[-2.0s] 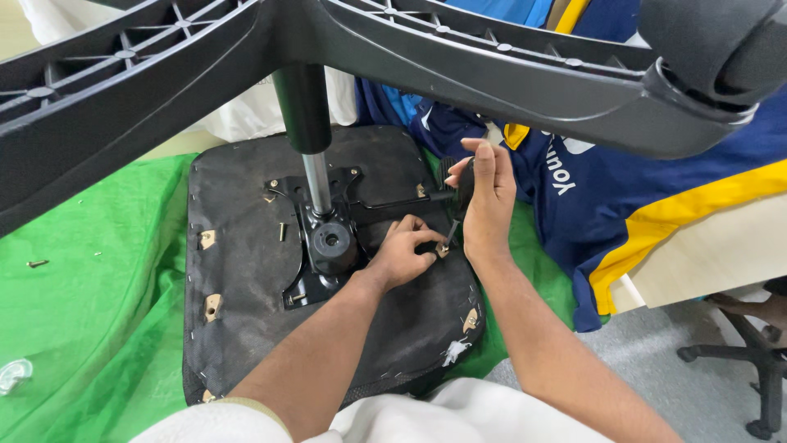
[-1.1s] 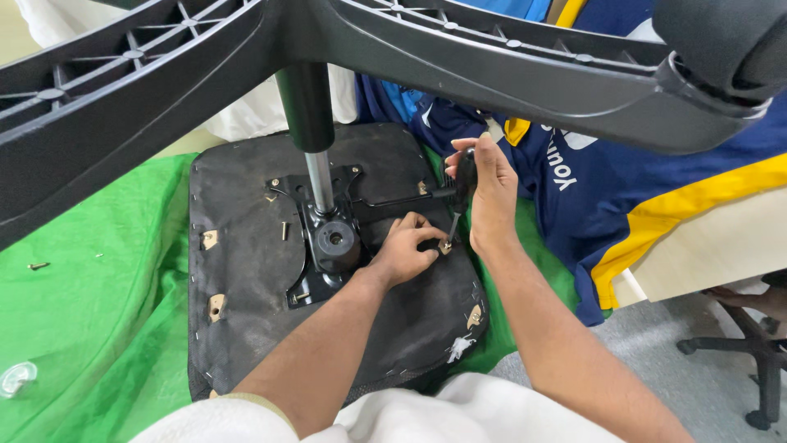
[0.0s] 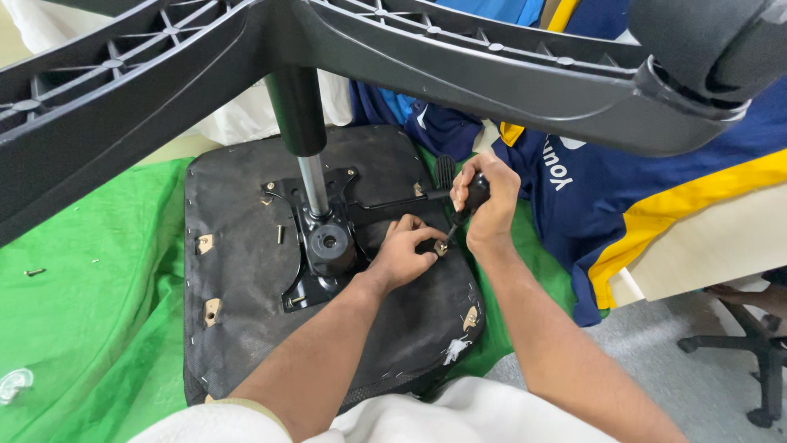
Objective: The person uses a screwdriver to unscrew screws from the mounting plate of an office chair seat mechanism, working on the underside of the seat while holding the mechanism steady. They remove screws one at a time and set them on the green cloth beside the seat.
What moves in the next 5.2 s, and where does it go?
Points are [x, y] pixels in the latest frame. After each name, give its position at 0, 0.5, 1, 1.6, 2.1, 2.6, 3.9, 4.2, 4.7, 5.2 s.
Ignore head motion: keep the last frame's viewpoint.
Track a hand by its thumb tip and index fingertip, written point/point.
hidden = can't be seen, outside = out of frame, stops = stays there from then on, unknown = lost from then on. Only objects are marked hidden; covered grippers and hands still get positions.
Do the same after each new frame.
black-handled screwdriver: [471, 201] [468, 199] [464, 201] [473, 206] [466, 199] [463, 205] [473, 202] [455, 198] [459, 202] [470, 203]
right hand: [490, 155]/[469, 179] [494, 144]/[471, 170] [476, 149]/[479, 160] [500, 154]/[479, 172] [496, 153]/[466, 166] [474, 160]/[471, 169] [498, 154]/[478, 173] [472, 150]/[455, 164] [470, 154]/[465, 168] [497, 153]/[471, 175]

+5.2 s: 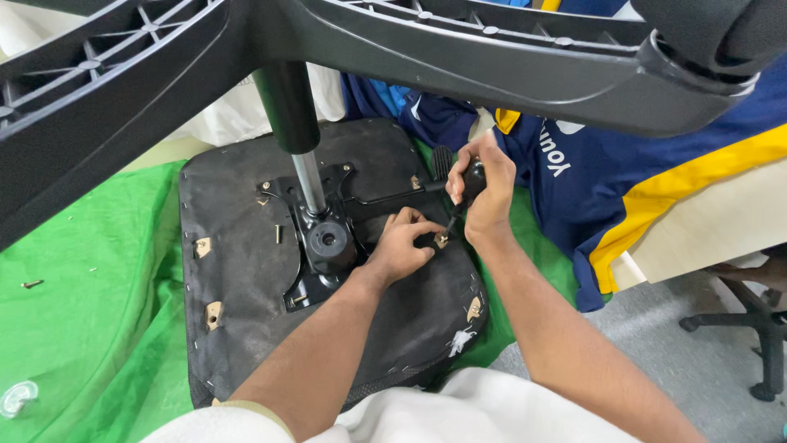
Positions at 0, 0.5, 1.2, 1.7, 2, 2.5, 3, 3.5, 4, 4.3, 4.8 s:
black-handled screwdriver: [467, 192] [470, 189] [469, 189] [466, 186] [467, 192] [464, 189] [451, 189] [463, 189] [450, 192] [460, 182] [460, 183]
right hand: [493, 139]/[467, 163] [496, 139]/[468, 166] [500, 136]/[465, 170] [498, 129]/[467, 158] [495, 140]/[466, 170] [490, 138]/[463, 170] [452, 139]/[453, 150] [488, 131]/[455, 174] [455, 138]/[457, 152] [486, 126]/[456, 149] [475, 127]/[472, 141]

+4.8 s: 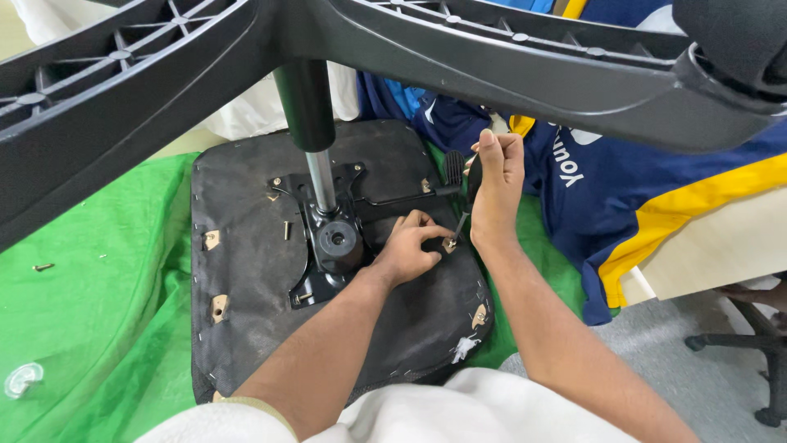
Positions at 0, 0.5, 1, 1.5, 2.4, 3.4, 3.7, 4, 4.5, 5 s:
right hand: [490, 134]/[486, 148] [515, 141]/[493, 149] [490, 136]/[489, 152] [504, 150]/[481, 168] [486, 149]/[482, 162] [483, 135]/[471, 143] [495, 140]/[485, 157] [466, 139]/[462, 143] [484, 142]/[479, 156] [528, 137]/[483, 162]

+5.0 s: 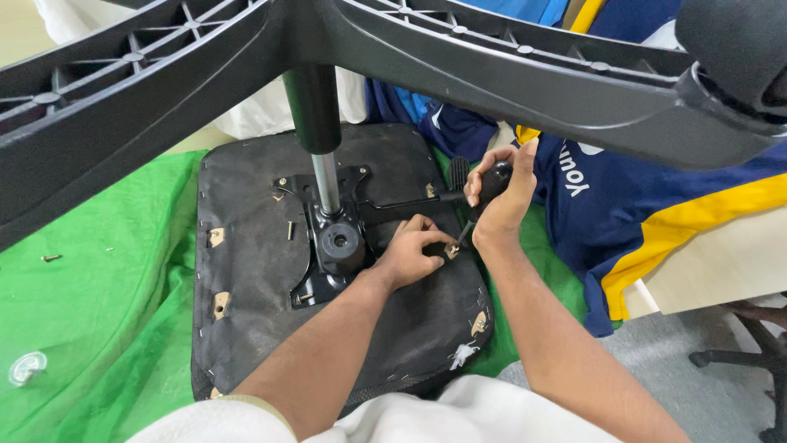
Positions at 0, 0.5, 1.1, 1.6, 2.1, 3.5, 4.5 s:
black-handled screwdriver: [483, 199] [476, 195] [472, 198] [494, 200] [477, 275] [465, 281] [466, 282]
left hand: [437, 264]/[453, 244] [438, 266]/[455, 243] [450, 260]/[454, 240] [454, 256]/[456, 244] [456, 251]/[457, 244] [461, 259]/[462, 246] [454, 252]/[462, 244]
right hand: [536, 146]/[490, 169] [515, 137]/[481, 152] [495, 140]/[480, 157] [555, 147]/[505, 150] [487, 231]/[511, 215] [478, 234]/[485, 222] [477, 233]/[479, 224]

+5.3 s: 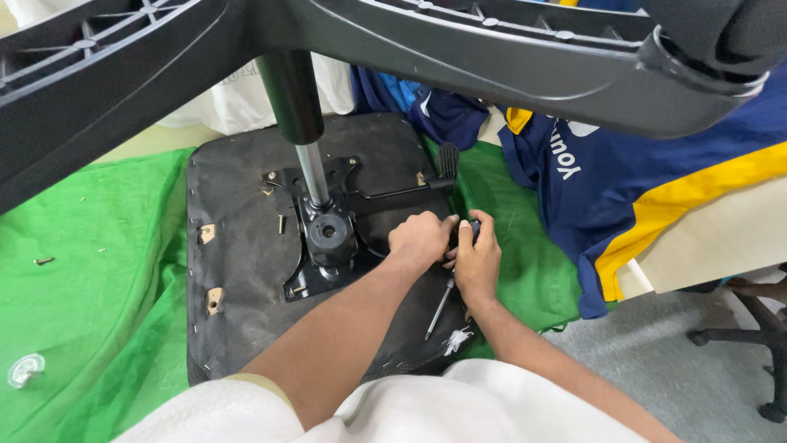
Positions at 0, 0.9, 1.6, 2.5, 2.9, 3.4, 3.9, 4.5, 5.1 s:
black-handled screwdriver: [454, 271] [454, 271] [455, 271] [456, 272] [456, 272] [454, 272] [455, 273] [455, 263] [410, 238]
left hand: [454, 216]/[434, 234] [450, 231]/[439, 235] [447, 219]/[450, 239] [440, 241]/[448, 234] [447, 237]/[442, 233] [445, 232]/[434, 231] [405, 266]/[406, 265] [381, 302]/[373, 300] [381, 296]/[371, 292]
right hand: [463, 222]/[468, 213] [462, 223]/[468, 213] [463, 223]/[470, 212] [461, 225]/[469, 214] [461, 225]/[469, 213] [459, 226]/[468, 214] [459, 226]/[470, 214] [470, 217]/[477, 224] [424, 198]/[428, 196]

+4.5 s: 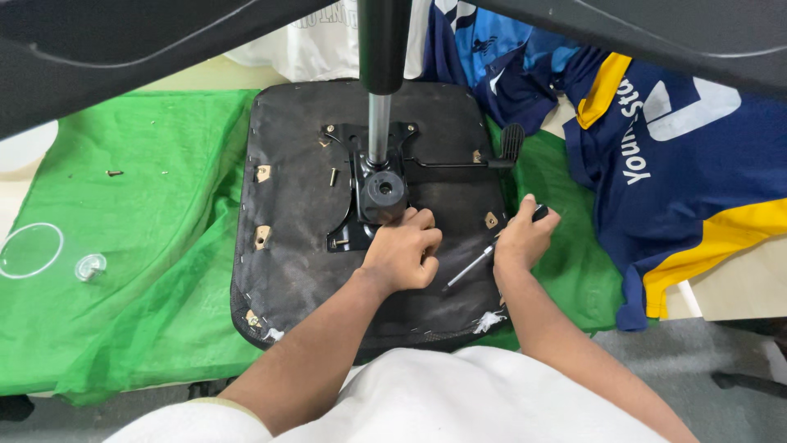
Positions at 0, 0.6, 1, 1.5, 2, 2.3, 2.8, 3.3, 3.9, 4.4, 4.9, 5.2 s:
black-handled screwdriver: [503, 241] [474, 200] [344, 223] [229, 298] [203, 315] [200, 319] [158, 339] [162, 362] [173, 340] [175, 343] [178, 340] [170, 349]
brass-colored screw: [253, 319] [253, 319] [253, 319] [275, 306] [268, 304] stops
left hand: [429, 260]/[422, 257] [432, 252]/[422, 248] [335, 284]/[324, 285] [250, 348]/[240, 329] [239, 351]/[227, 342] [239, 350]/[223, 342] [236, 349]/[225, 338] [237, 352]/[219, 330] [244, 346]/[229, 340] [246, 346]/[232, 338] [245, 346]/[229, 340] [243, 349]/[231, 331]
right hand: [530, 196]/[533, 207] [499, 161]/[502, 161] [343, 190]/[349, 174] [202, 284]/[223, 252] [175, 307]/[191, 272] [172, 321]/[186, 282] [136, 352]/[122, 286] [151, 372]/[118, 342] [160, 342]/[135, 306] [159, 349]/[137, 307] [168, 354]/[144, 304] [165, 343]/[132, 302]

